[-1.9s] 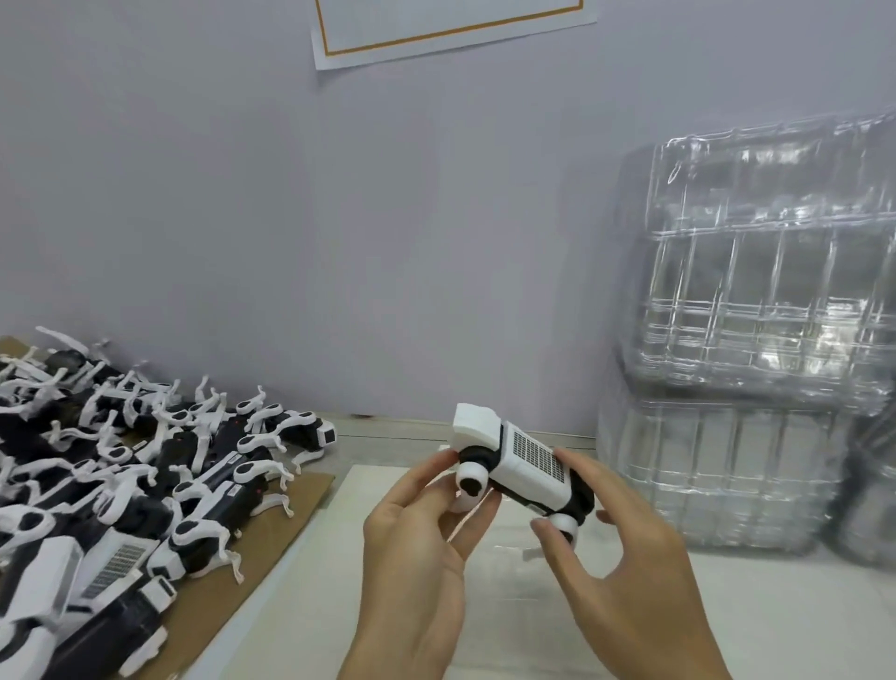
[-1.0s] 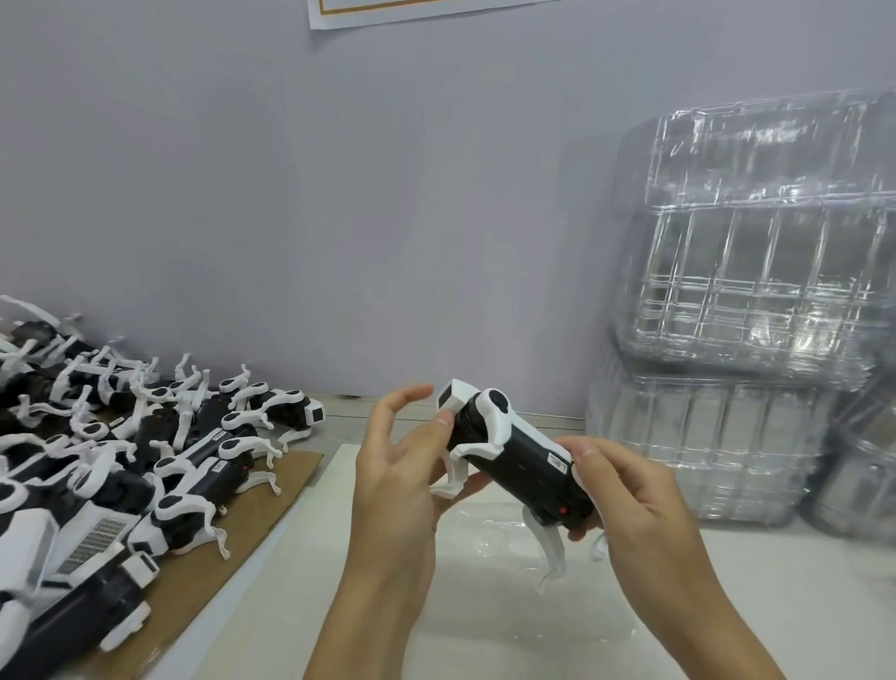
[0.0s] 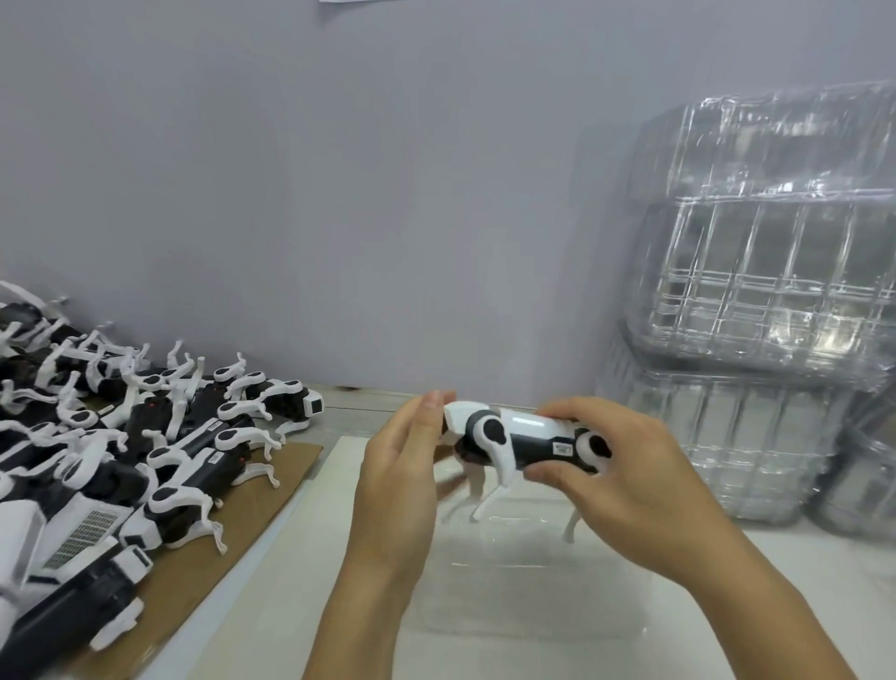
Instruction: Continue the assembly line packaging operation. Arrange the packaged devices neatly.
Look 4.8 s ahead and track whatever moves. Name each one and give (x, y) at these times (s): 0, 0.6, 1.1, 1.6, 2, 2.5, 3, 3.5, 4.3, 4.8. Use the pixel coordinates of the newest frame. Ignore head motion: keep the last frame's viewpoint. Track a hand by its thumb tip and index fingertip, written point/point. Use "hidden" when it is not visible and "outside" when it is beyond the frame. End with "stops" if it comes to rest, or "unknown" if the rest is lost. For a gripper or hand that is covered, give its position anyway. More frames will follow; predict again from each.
black and white robot dog: (528, 439) (541, 435) (533, 488) (535, 514) (542, 523) (543, 523) (516, 519) (522, 528) (519, 529) (549, 524)
clear plastic tray: (529, 564) (529, 564) (558, 563) (553, 561) (557, 560) (563, 559) (561, 565) (562, 565) (552, 563) (566, 559)
left hand: (432, 393)/(468, 398) (464, 494)/(474, 455) (462, 491)/(473, 451) (460, 491)/(472, 446) (456, 491)/(470, 445) (460, 489)/(472, 448) (459, 493)/(476, 450) (461, 490)/(479, 450) (461, 491)/(475, 449) (468, 480)/(475, 449)
right hand: (523, 471)/(533, 430) (547, 457)/(547, 437) (544, 493)/(537, 457) (552, 518)/(559, 512) (561, 507)/(554, 461) (568, 511)/(577, 495) (475, 537)/(480, 495) (476, 547)/(474, 489) (486, 532)/(479, 499) (593, 467)/(588, 441)

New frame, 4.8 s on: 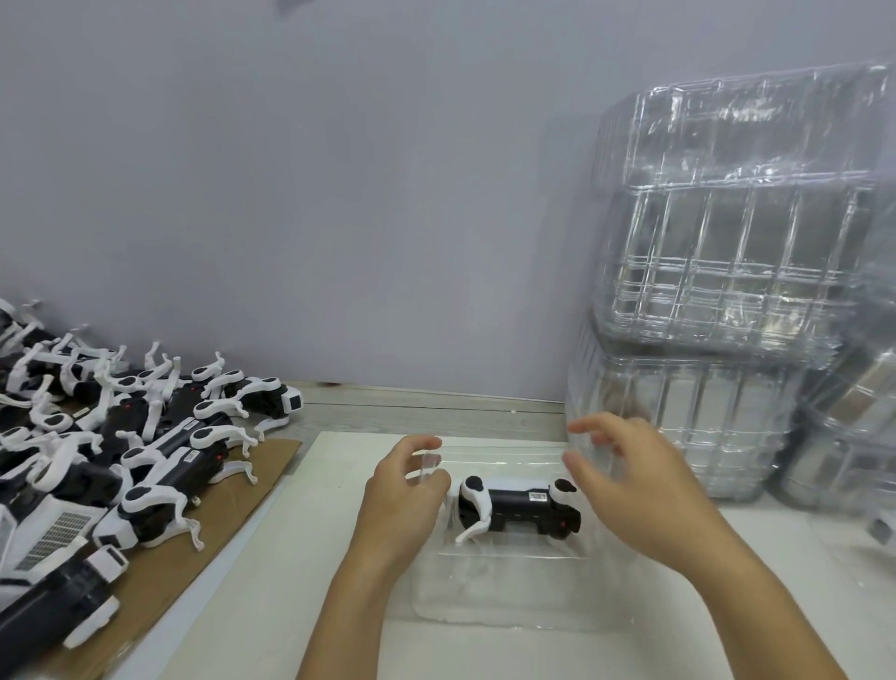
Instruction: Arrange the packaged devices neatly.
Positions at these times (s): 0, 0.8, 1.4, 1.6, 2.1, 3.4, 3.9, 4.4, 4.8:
black and white robot dog: (518, 508) (505, 495) (494, 445) (496, 445) (515, 444) (511, 479) (547, 512) (549, 516) (677, 530)
clear plastic tray: (518, 537) (506, 511) (498, 460) (497, 460) (509, 459) (512, 495) (557, 527) (559, 547) (660, 570)
left hand: (441, 468)/(447, 437) (467, 450)/(451, 463) (425, 415)/(411, 381) (433, 415)/(413, 380) (445, 442)/(430, 377) (424, 436)/(443, 423) (462, 450)/(480, 449) (464, 453)/(460, 453) (531, 473)/(531, 462)
right hand: (560, 450)/(555, 426) (553, 463)/(560, 473) (565, 441)/(584, 391) (567, 446)/(582, 392) (585, 445)/(587, 400) (571, 450)/(570, 419) (620, 451)/(616, 451) (587, 437)/(581, 418) (560, 415)/(543, 388)

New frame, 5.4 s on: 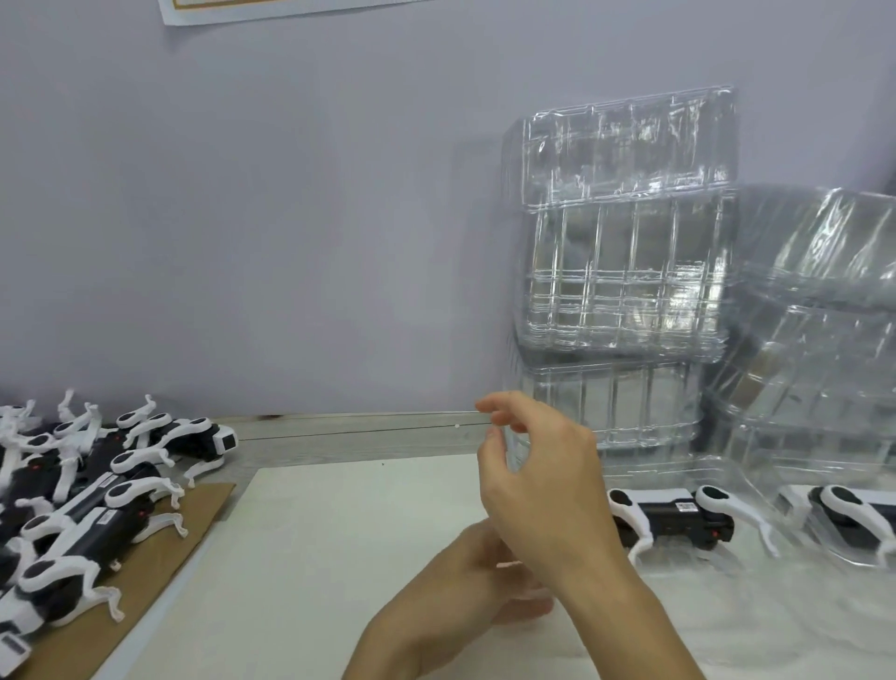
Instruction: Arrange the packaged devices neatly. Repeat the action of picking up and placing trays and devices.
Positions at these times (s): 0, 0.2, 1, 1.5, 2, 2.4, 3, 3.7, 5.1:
clear plastic tray: (669, 554) (685, 538) stops
clear plastic tray: (629, 149) (629, 149) (629, 149) (661, 142) (670, 70) (644, 39) outside (355, 268) (360, 536)
clear plastic tray: hidden hidden hidden (666, 143) (673, 75) (651, 51) (669, 92) (667, 133) (586, 151)
left hand: (548, 568)/(572, 527) (562, 557)/(604, 546) (476, 419)/(495, 410) (624, 172)/(602, 116) (620, 109)/(595, 73) (583, 95)/(566, 62) outside (342, 353)/(321, 330) (345, 489)/(320, 458)
right hand: (488, 430)/(468, 404) (493, 427)/(473, 400) (557, 406)/(537, 378) (585, 404)/(569, 379) (592, 334)/(585, 316) (614, 96)/(595, 113) (634, 153)/(624, 163) (660, 156)/(640, 202) (474, 498)/(471, 474)

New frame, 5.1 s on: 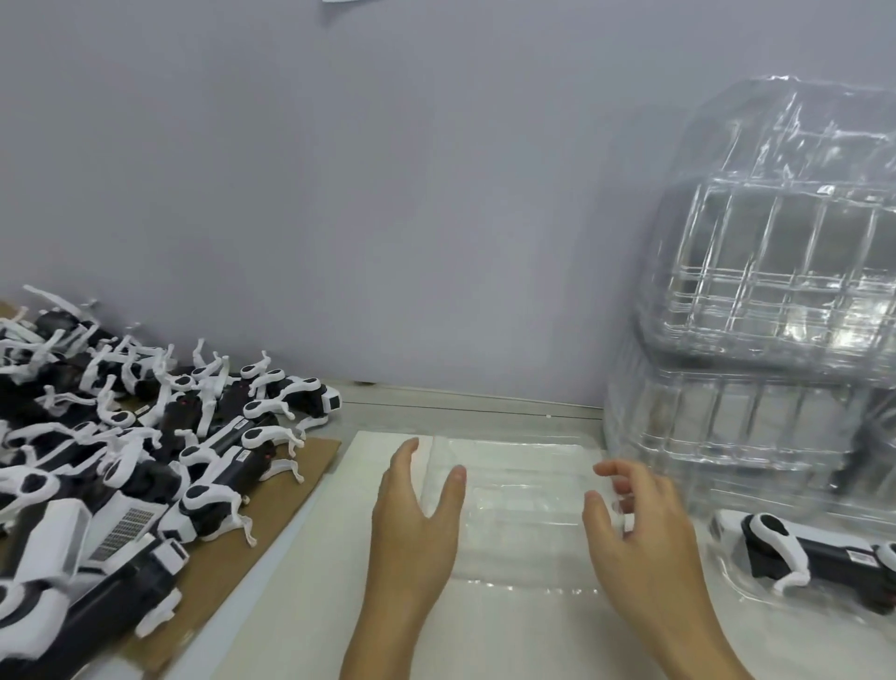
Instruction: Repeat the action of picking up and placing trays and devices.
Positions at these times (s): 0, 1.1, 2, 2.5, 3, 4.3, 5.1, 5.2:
clear plastic tray: (521, 516) (521, 516) (521, 516) (521, 516) (521, 516) (521, 516) (561, 546) (564, 551)
black and white robot dog: (228, 481) (221, 478) (412, 406) (518, 427) (571, 443) (615, 402) (618, 414) (612, 416)
left hand: (457, 465)/(431, 432) (274, 461)/(238, 438) (417, 388)/(402, 364) (533, 420)/(506, 387) (590, 450)/(566, 374) (441, 420)/(433, 391) (454, 504)/(431, 444) (460, 515)/(435, 450)
right hand: (584, 494)/(585, 470) (601, 479)/(595, 446) (604, 477)/(593, 444) (600, 464)/(579, 390) (590, 436)/(590, 408) (619, 439)/(618, 412) (613, 441)/(614, 422) (609, 448)/(607, 428)

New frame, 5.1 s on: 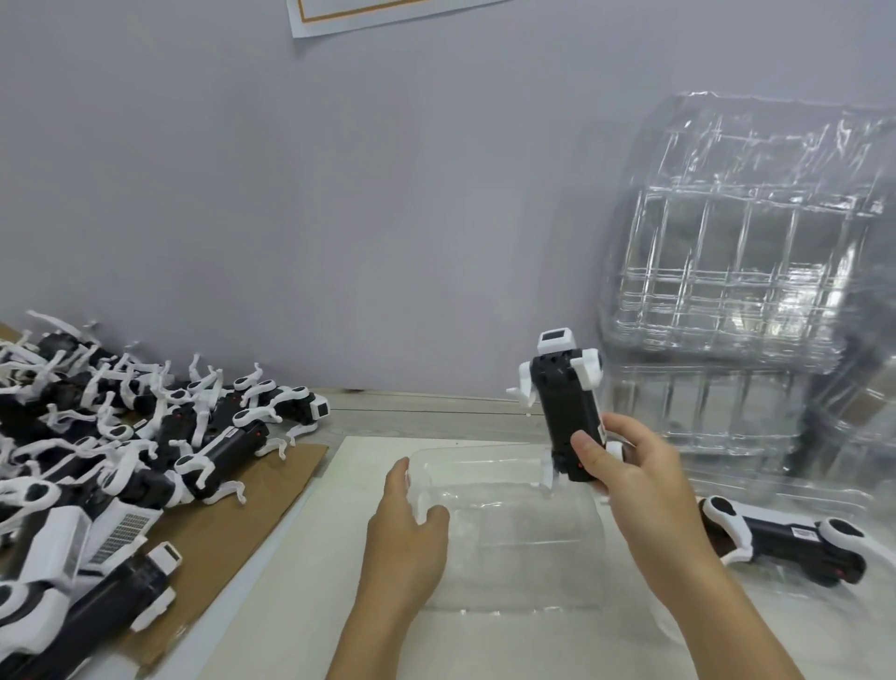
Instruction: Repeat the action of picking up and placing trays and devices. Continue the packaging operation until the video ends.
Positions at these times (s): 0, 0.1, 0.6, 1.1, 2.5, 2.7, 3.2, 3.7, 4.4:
black and white robot dog: (567, 407) (563, 409) (522, 435) (505, 465) (508, 493) (510, 497) (510, 499) (486, 496) (482, 494)
left hand: (430, 500)/(409, 444) (435, 509)/(413, 450) (444, 501)/(424, 440) (441, 496)/(433, 438) (443, 494)/(436, 440) (447, 490)/(437, 438) (452, 474)/(438, 441) (445, 485)/(433, 439) (441, 490)/(433, 441)
right hand: (571, 433)/(574, 415) (567, 440)/(566, 421) (534, 462)/(523, 438) (522, 482)/(512, 467) (523, 501)/(521, 475) (530, 503)/(525, 458) (541, 474)/(546, 473) (474, 455)/(473, 436) (457, 486)/(473, 497)

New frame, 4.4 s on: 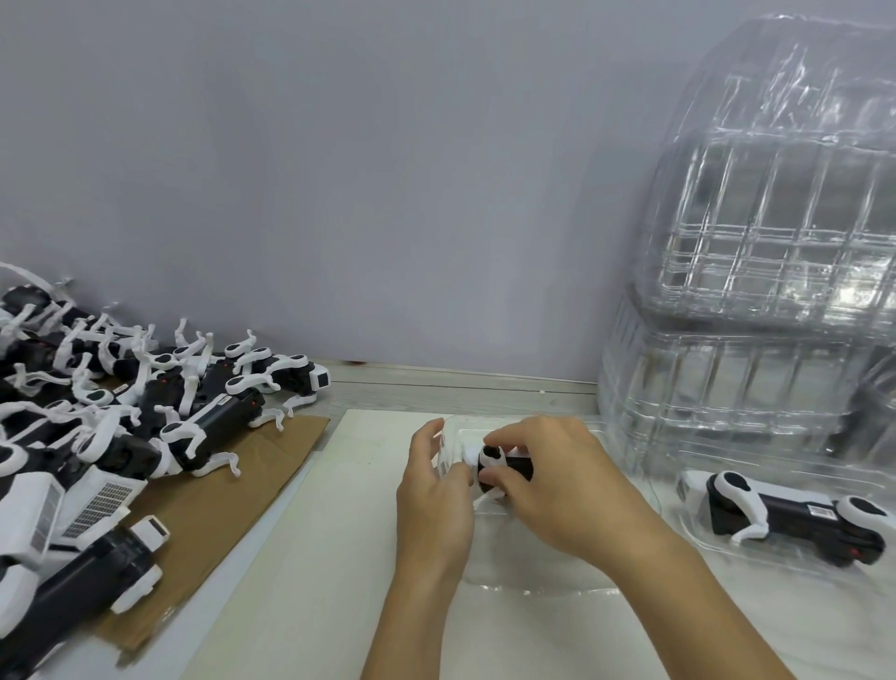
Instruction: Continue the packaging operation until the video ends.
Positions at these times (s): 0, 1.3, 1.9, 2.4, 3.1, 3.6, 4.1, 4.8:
clear plastic tray: (532, 509) (529, 503) (537, 501) (536, 502) (507, 493) (497, 460) (494, 447) (498, 459)
black and white robot dog: (510, 468) (515, 464) (525, 459) (513, 467) (510, 466) (496, 451) (491, 440) (498, 448)
left hand: (460, 464)/(452, 412) (451, 459)/(438, 408) (437, 450)/(440, 405) (441, 451)/(445, 408) (438, 448)/(450, 445) (427, 433)/(416, 419) (451, 422)/(410, 413) (420, 425)/(413, 409)
right hand: (480, 460)/(497, 472) (471, 471)/(469, 438) (455, 449)/(467, 506) (491, 433)/(491, 452) (558, 434)/(583, 443) (548, 421)/(574, 412) (528, 417)/(565, 395) (534, 423)/(567, 412)

